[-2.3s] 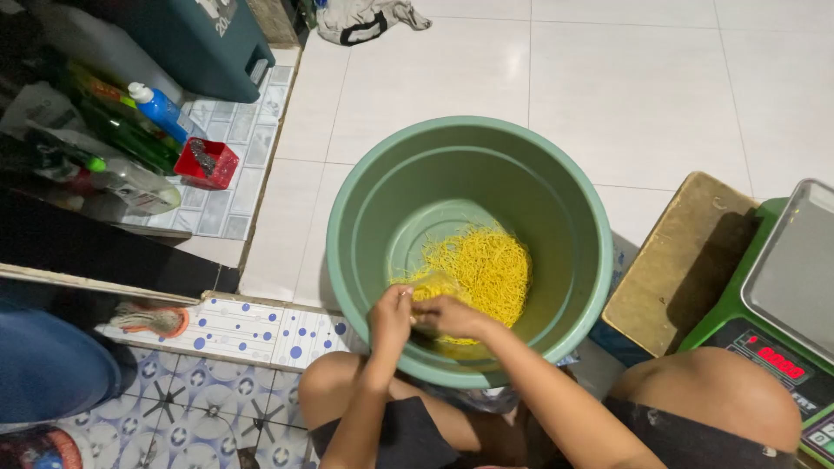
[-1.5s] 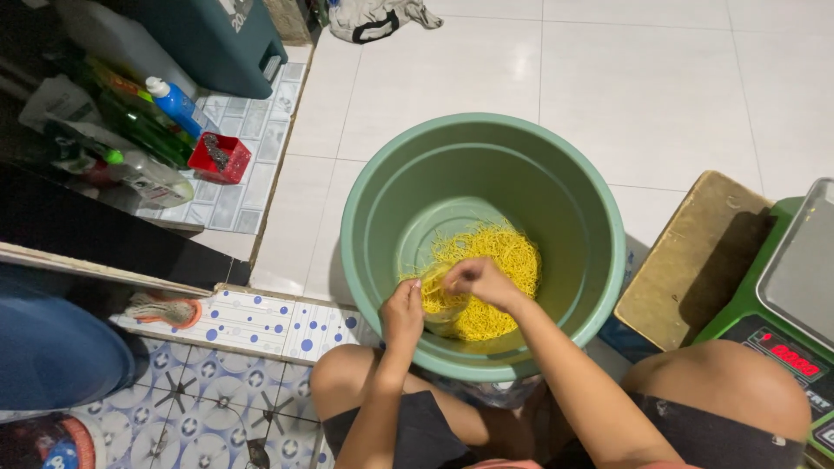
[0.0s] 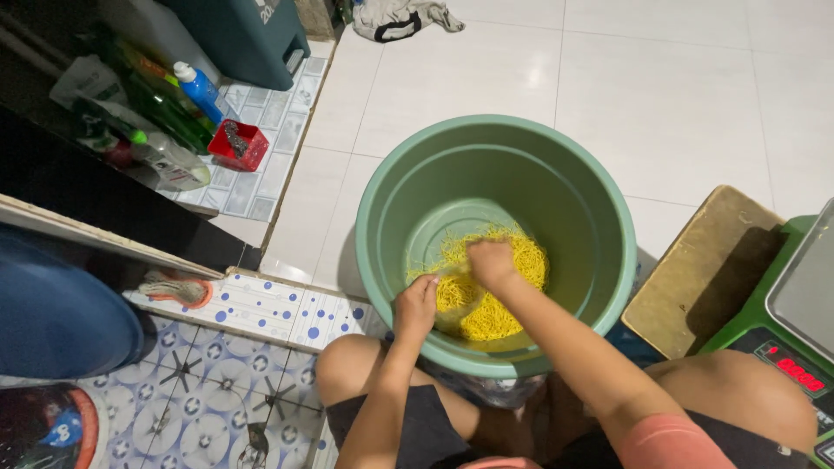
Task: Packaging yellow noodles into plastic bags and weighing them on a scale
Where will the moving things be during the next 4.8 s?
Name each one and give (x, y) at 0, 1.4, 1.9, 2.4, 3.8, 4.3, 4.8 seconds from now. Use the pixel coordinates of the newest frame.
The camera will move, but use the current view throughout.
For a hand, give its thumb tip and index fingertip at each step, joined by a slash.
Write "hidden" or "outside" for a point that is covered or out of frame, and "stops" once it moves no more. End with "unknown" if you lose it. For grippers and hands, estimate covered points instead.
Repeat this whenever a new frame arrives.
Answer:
clear plastic bag of yellow noodles: (451, 297) (456, 292) (453, 294) (454, 294) (771, 222) outside outside
left hand: (433, 280)/(438, 279) (431, 278)/(436, 276) (430, 279)/(435, 275) (430, 273)/(434, 270) outside outside (648, 238)/(646, 238)
right hand: (481, 264)/(481, 265) (470, 266)/(456, 254) (490, 283)/(495, 289) (488, 284)/(494, 294) unknown

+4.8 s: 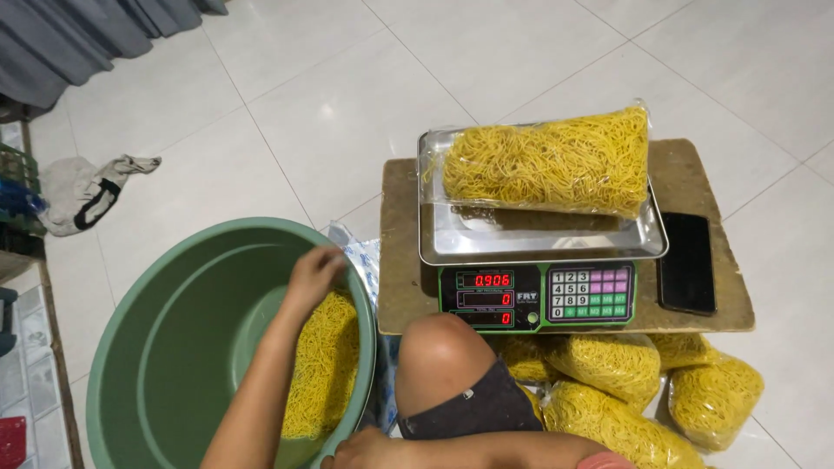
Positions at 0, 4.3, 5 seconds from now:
large handful of yellow noodles: hidden (313, 405) (229, 360)
left hand: (339, 258)/(345, 256) (320, 409)/(307, 400) (214, 370)/(219, 351)

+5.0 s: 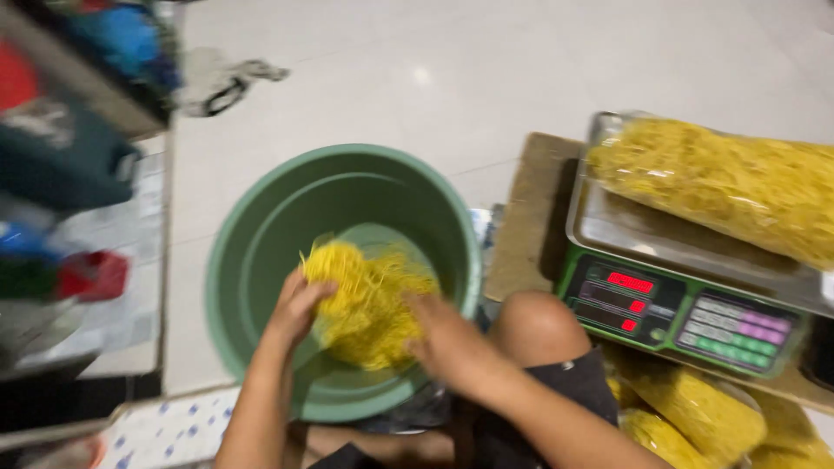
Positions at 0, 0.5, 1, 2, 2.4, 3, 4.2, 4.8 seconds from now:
large handful of yellow noodles: (345, 284) (269, 201) (168, 169) (343, 245) (377, 266) (383, 249) (617, 193) (644, 218)
left hand: (332, 288)/(337, 273) (225, 180)/(243, 164) (75, 129)/(124, 125) (347, 228)/(329, 217) (366, 303)/(372, 279) (391, 360)/(385, 360) (387, 354)/(384, 350) (386, 356)/(384, 353)
right hand: (410, 342)/(404, 294) (323, 300)/(330, 269) (379, 309)/(381, 319) (383, 222)/(324, 243) (356, 251)/(345, 257) (368, 240)/(373, 233) (628, 231)/(642, 168) (708, 215)/(676, 215)

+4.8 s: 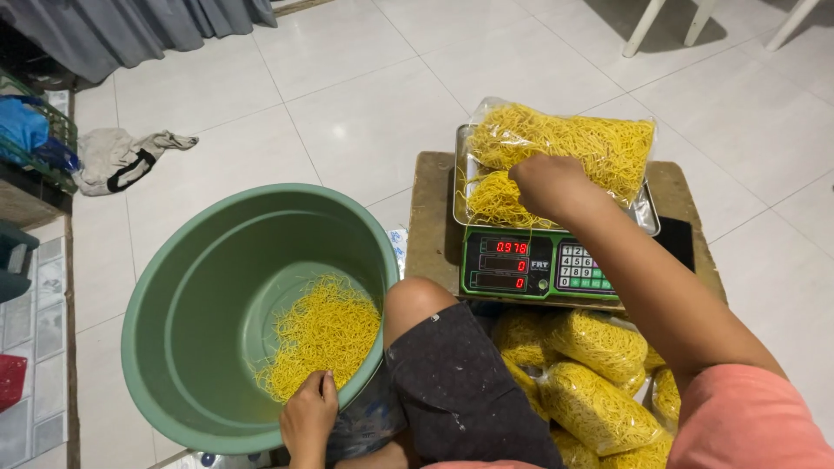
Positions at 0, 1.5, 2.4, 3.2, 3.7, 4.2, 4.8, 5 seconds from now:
smaller handful of yellow noodles: hidden hidden (281, 296) (208, 225) (33, 178) (25, 182) (289, 286) (291, 288)
left hand: (329, 378)/(327, 378) (360, 361)/(369, 313) (254, 316)/(272, 274) (164, 241)/(147, 201) outside outside (272, 303)/(243, 249) (284, 313)/(239, 251)
right hand: (542, 185)/(525, 192) (408, 370)/(396, 358) (405, 370)/(396, 360) (305, 314)/(292, 256) (300, 312)/(306, 320) (278, 326)/(270, 323) (271, 261)/(260, 278) (273, 280)/(274, 285)

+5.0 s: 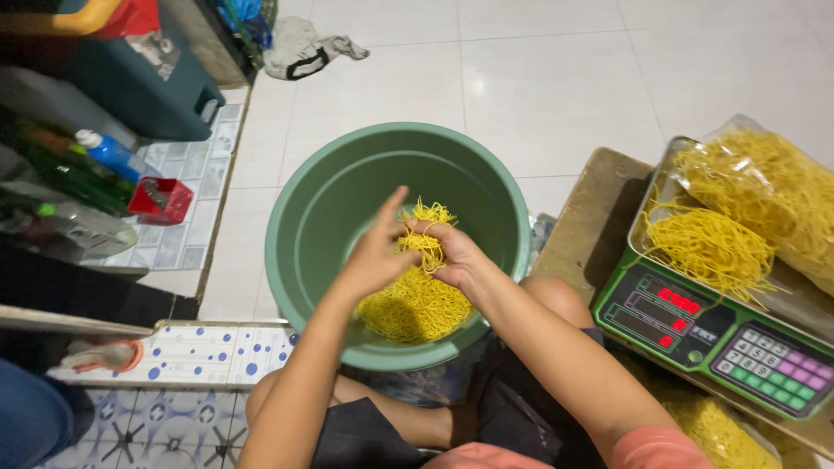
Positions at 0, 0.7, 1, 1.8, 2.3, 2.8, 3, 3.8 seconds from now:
smaller handful of yellow noodles: (424, 237) (661, 79) (685, 133) (719, 209) (714, 218) stops
left hand: (419, 262)/(403, 186) (411, 332)/(410, 323) (409, 332)/(409, 324) (406, 332)/(406, 327) (406, 332)/(406, 325) (406, 331)/(407, 323) (426, 290)/(428, 282) (754, 181)/(779, 171)
right hand: (411, 222)/(407, 225) (638, 89)/(635, 60) unknown

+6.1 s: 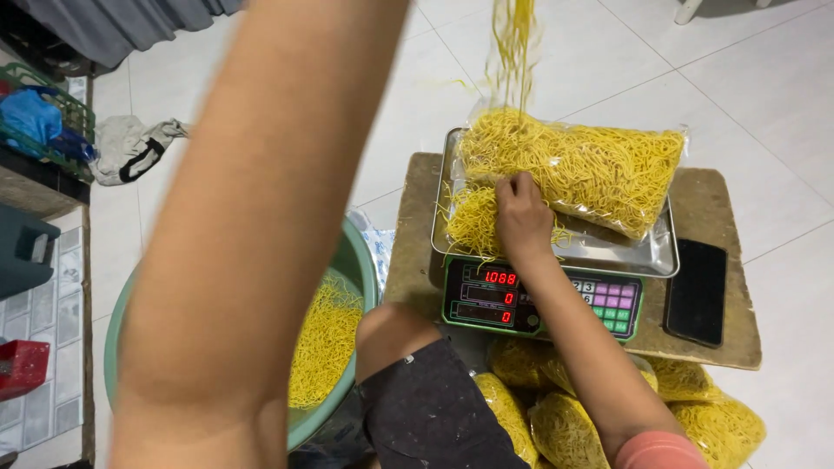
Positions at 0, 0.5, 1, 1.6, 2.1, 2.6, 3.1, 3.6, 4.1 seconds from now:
few thin noodle strands: hidden hidden hidden hidden hidden hidden (525, 85) (418, 158) hidden
right hand: (507, 197)/(505, 195) (507, 199)/(506, 200) (513, 209)/(502, 188) (517, 214)/(513, 190) (463, 227)/(464, 209) (459, 220)/(468, 225) (553, 26)/(546, 36) (423, 157)/(412, 121) (533, 216)/(527, 202)

